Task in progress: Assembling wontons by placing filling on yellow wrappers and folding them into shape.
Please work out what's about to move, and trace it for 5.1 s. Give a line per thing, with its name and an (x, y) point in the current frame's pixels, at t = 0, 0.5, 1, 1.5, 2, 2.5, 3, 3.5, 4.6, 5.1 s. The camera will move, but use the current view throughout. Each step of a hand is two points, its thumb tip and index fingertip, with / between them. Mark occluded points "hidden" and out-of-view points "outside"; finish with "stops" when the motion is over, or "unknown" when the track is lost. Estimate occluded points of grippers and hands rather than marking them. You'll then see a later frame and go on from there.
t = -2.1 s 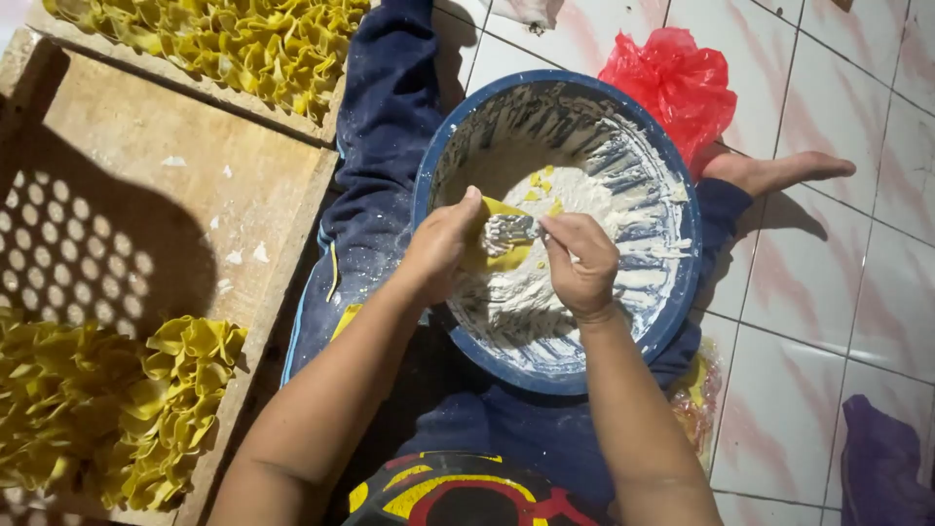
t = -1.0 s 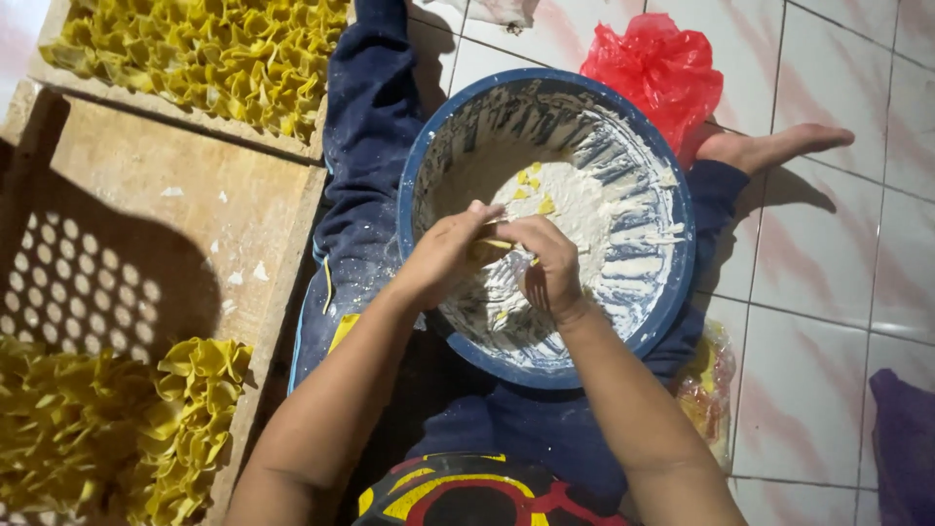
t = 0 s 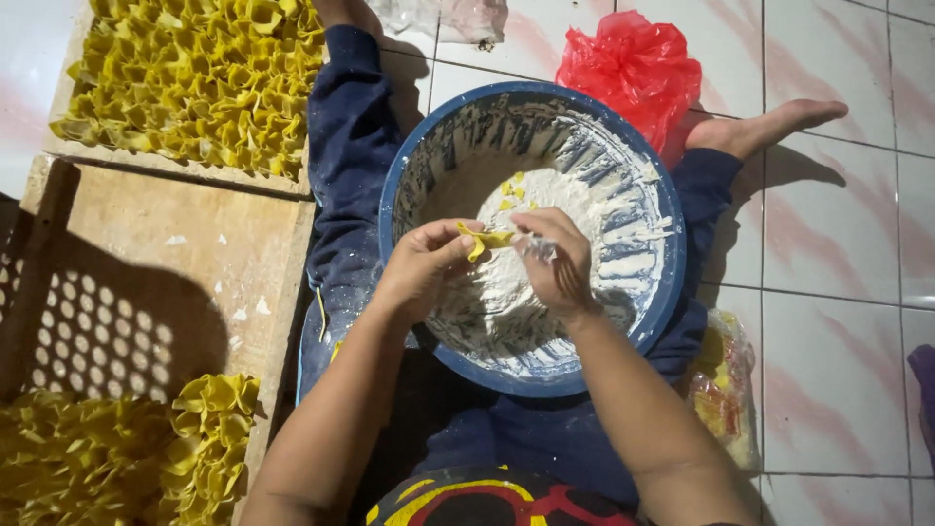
metal fork: (544, 250) (534, 224) (509, 244) (533, 224) (518, 216) (515, 219) (498, 221) (504, 237) (411, 280) (436, 283)
yellow wonton wrapper: (484, 241) (489, 240) (491, 240) (468, 241) (138, 349) (164, 369) hidden hidden hidden hidden
yellow wonton wrapper: hidden hidden hidden hidden hidden hidden hidden hidden (392, 301) (300, 278)
stack of yellow wonton wrappers: (336, 351) (336, 351) (336, 351) (336, 351) (336, 351) (336, 351) (336, 351) (370, 355) (375, 361) (390, 365)
left hand: (475, 237)/(477, 225) (479, 249)/(479, 234) (482, 262)/(492, 230) (470, 250)/(468, 235) (137, 358)/(125, 349) (168, 383)/(162, 382) (270, 367)/(273, 363) (384, 394)/(384, 395) (388, 303)/(389, 307) (257, 293)/(279, 268)
right hand: (511, 235)/(509, 217) (505, 228)/(493, 237) (492, 243)/(492, 236) (517, 230)/(516, 229) (513, 226)/(512, 224) (509, 226)/(507, 223) (502, 236)/(505, 227) (520, 246)/(510, 239) (405, 302)/(402, 281) (432, 310)/(436, 288)

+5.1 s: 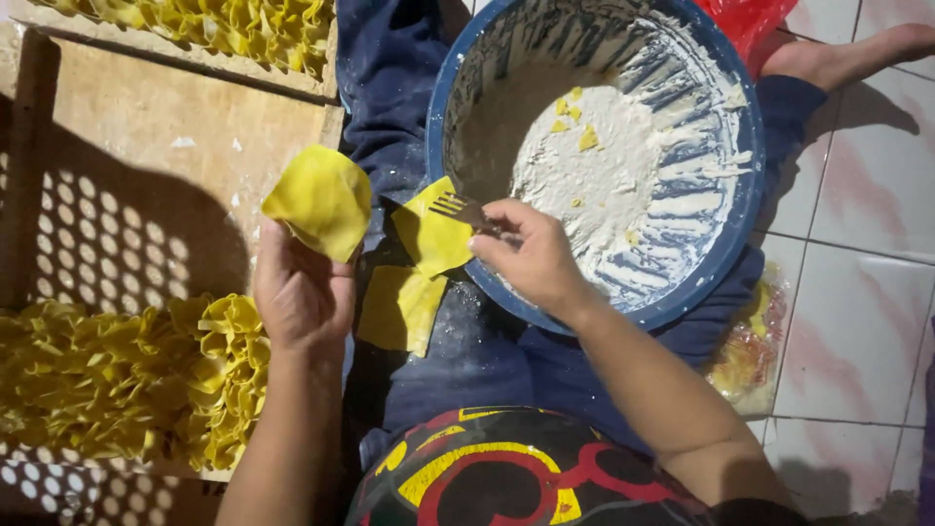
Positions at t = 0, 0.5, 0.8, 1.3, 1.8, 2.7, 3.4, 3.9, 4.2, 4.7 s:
metal fork: (473, 216) (541, 201) (521, 206) (541, 187) (553, 210) (516, 216) (547, 208) (525, 291) (546, 288) (559, 293)
yellow wonton wrapper: (320, 202) (425, 209) (431, 210) (430, 200) (446, 214) (416, 230) (455, 246) (487, 252) (482, 264) (495, 266)
left hand: (272, 218)/(295, 189) (384, 193)/(405, 230) (384, 199)/(412, 228) (381, 193)/(409, 227) (386, 198)/(421, 195) (355, 198)/(394, 195) (401, 216)/(434, 214) (452, 228)/(488, 238) (452, 216)/(494, 218) (492, 263)/(494, 238)
right hand: (468, 248)/(474, 221) (564, 206)/(565, 214) (536, 210)/(542, 219) (564, 203)/(552, 187) (570, 217)/(558, 205) (529, 220)/(524, 227) (565, 212)/(553, 197) (498, 254)/(496, 254) (501, 262)/(497, 247) (504, 260)/(505, 253)

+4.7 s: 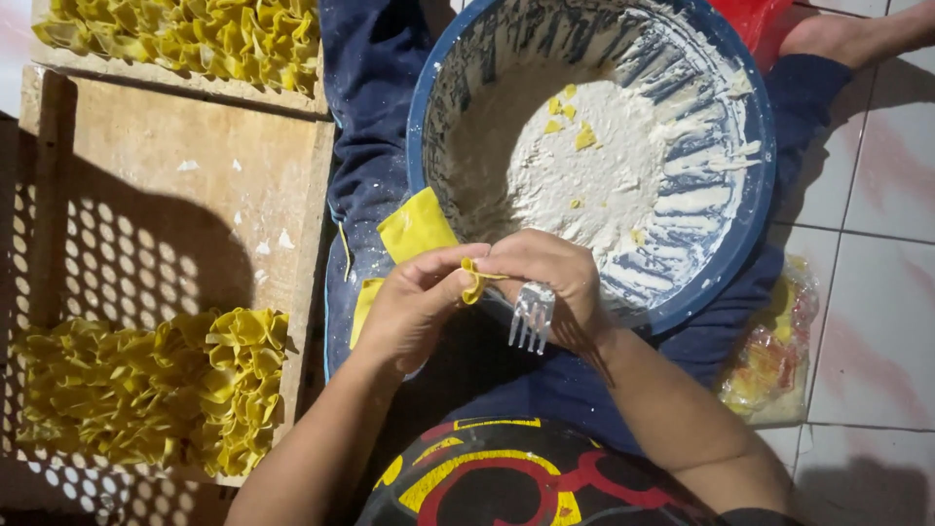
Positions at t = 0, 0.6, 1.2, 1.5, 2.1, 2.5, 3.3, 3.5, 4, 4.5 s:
metal fork: (535, 307) (558, 249) (526, 282) (523, 269) (497, 232) (503, 236) (515, 217) (515, 208) (500, 211) (499, 184)
yellow wonton wrapper: (473, 279) (487, 270) (494, 263) (439, 274) (157, 305) (147, 307) hidden hidden hidden hidden
yellow wonton wrapper: (416, 229) (416, 229) (416, 229) (416, 229) (416, 229) (416, 229) (416, 229) (402, 228) (410, 229) (399, 216)
left hand: (472, 276)/(477, 249) (473, 272)/(475, 248) (492, 291)/(496, 250) (436, 294)/(436, 250) (156, 307)/(149, 311) (156, 303)/(153, 308) (326, 280)/(326, 267) (447, 286)/(436, 256) (428, 265)/(421, 263) (346, 210)/(360, 185)
right hand: (479, 275)/(477, 268) (514, 256)/(510, 251) (498, 267)/(496, 262) (509, 269)/(508, 247) (507, 245)/(497, 234) (504, 243)/(497, 236) (524, 234)/(517, 221) (539, 223)/(531, 216) (513, 217)/(518, 225) (519, 199)/(504, 190)

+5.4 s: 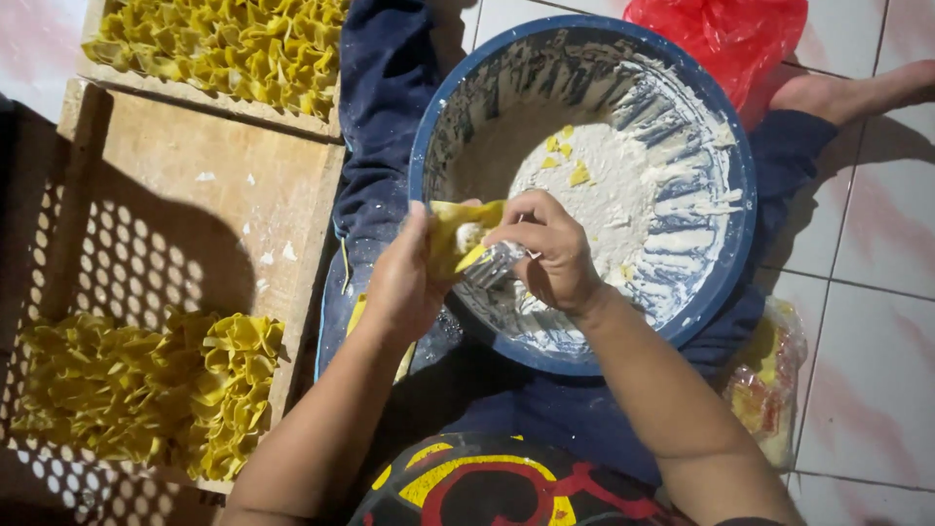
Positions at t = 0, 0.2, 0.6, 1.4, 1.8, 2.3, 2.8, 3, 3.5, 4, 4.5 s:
metal fork: (504, 257) (506, 248) (552, 232) (533, 255) (557, 204) (529, 227) (545, 193) (532, 191) (535, 192) (526, 193) (525, 210)
yellow wonton wrapper: (465, 237) (473, 261) (498, 240) (489, 249) (498, 239) (511, 236) (393, 230) (252, 267) (175, 305) hidden hidden
left hand: (409, 197)/(471, 199) (466, 219)/(493, 229) (485, 241)/(495, 221) (491, 247)/(490, 226) (491, 240)/(489, 223) (496, 266)/(506, 220) (399, 243)/(380, 219) (255, 276)/(220, 262) (173, 310)/(158, 309) (246, 315)/(242, 305) (395, 367)/(389, 369)
right hand: (492, 250)/(485, 241) (497, 241)/(488, 223) (502, 237)/(511, 225) (499, 246)/(498, 235) (518, 226)/(516, 218) (516, 232)/(514, 223) (555, 194)/(544, 195) (540, 202)/(533, 192) (535, 206)/(530, 200) (523, 208)/(522, 210) (542, 225)/(543, 216)

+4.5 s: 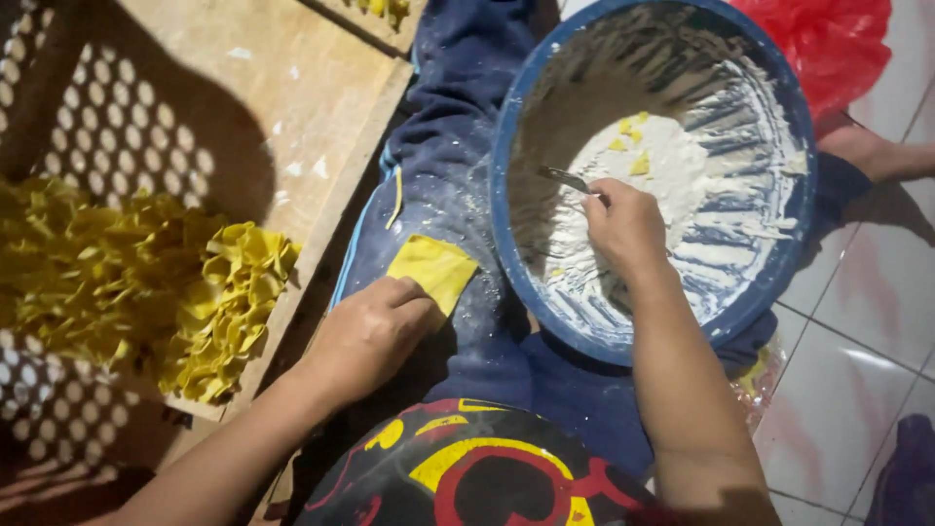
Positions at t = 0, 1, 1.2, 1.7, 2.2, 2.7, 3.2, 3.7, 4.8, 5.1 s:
metal fork: (576, 183) (470, 243) (461, 252) (468, 277) (476, 253) (483, 255) (495, 251) (491, 259) (570, 201) (548, 200)
yellow wonton wrapper: (432, 273) (429, 265) (425, 261) (336, 227) (434, 265) (416, 239) (426, 275) (390, 262) (475, 201) (479, 190)
stack of yellow wonton wrappers: (435, 278) (436, 283) (429, 282) (436, 272) (437, 284) (437, 287) (452, 298) (441, 295) (457, 308) (457, 308)
left hand: (434, 321)/(426, 321) (413, 271)/(418, 271) (409, 269)/(415, 270) (333, 234)/(335, 237) (422, 277)/(425, 280) (367, 240)/(372, 244) (370, 269)/(386, 273) (330, 264)/(353, 248) (420, 174)/(469, 163) (427, 164)/(470, 160)
right hand: (590, 202)/(590, 194) (453, 289)/(463, 269) (442, 289)/(450, 272) (449, 302)/(451, 282) (455, 286)/(459, 289) (450, 294)/(463, 278) (462, 284)/(475, 262) (463, 300)/(467, 274) (581, 214)/(587, 218) (563, 210)/(556, 212)

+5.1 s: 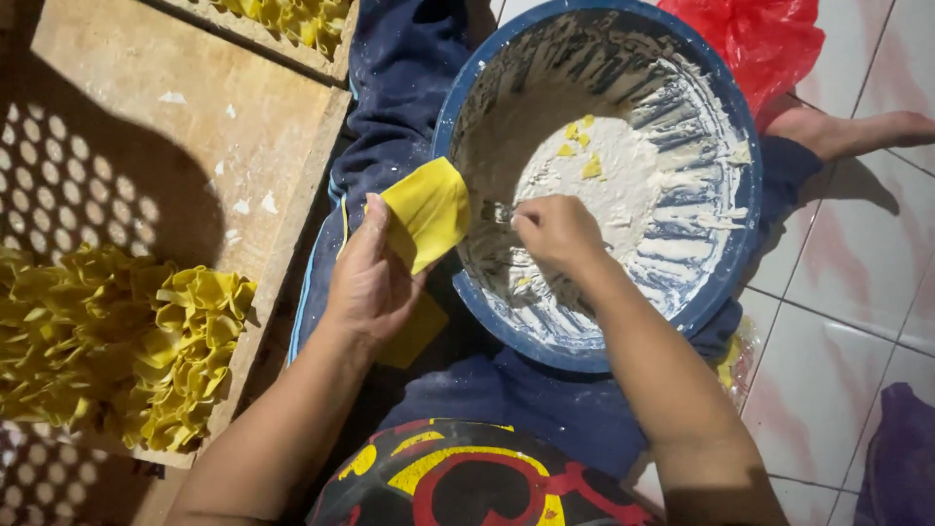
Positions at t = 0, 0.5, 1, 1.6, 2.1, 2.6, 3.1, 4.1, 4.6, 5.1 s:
metal fork: (507, 215) (514, 202) (565, 205) (575, 218) (589, 228) (603, 176) (587, 185) (594, 150) (580, 152) (577, 155)
yellow wonton wrapper: (427, 213) (480, 201) (496, 178) (517, 204) (546, 205) (550, 189) (562, 190) (284, 237) (29, 255) (57, 239)
left hand: (373, 194)/(416, 186) (442, 175)/(470, 180) (441, 133)/(485, 129) (491, 151)/(528, 170) (541, 201)/(539, 182) (534, 187)/(531, 170) (548, 206)/(560, 179) (290, 250)/(294, 239) (45, 257)/(29, 255) (66, 245)/(54, 240)
right hand: (521, 223)/(517, 225) (532, 214)/(527, 196) (542, 206)/(552, 163) (549, 199)/(544, 191) (549, 203)/(554, 194) (586, 173)/(562, 188) (543, 204)/(562, 183) (591, 157)/(575, 158) (572, 163)/(561, 169) (567, 167)/(556, 169)

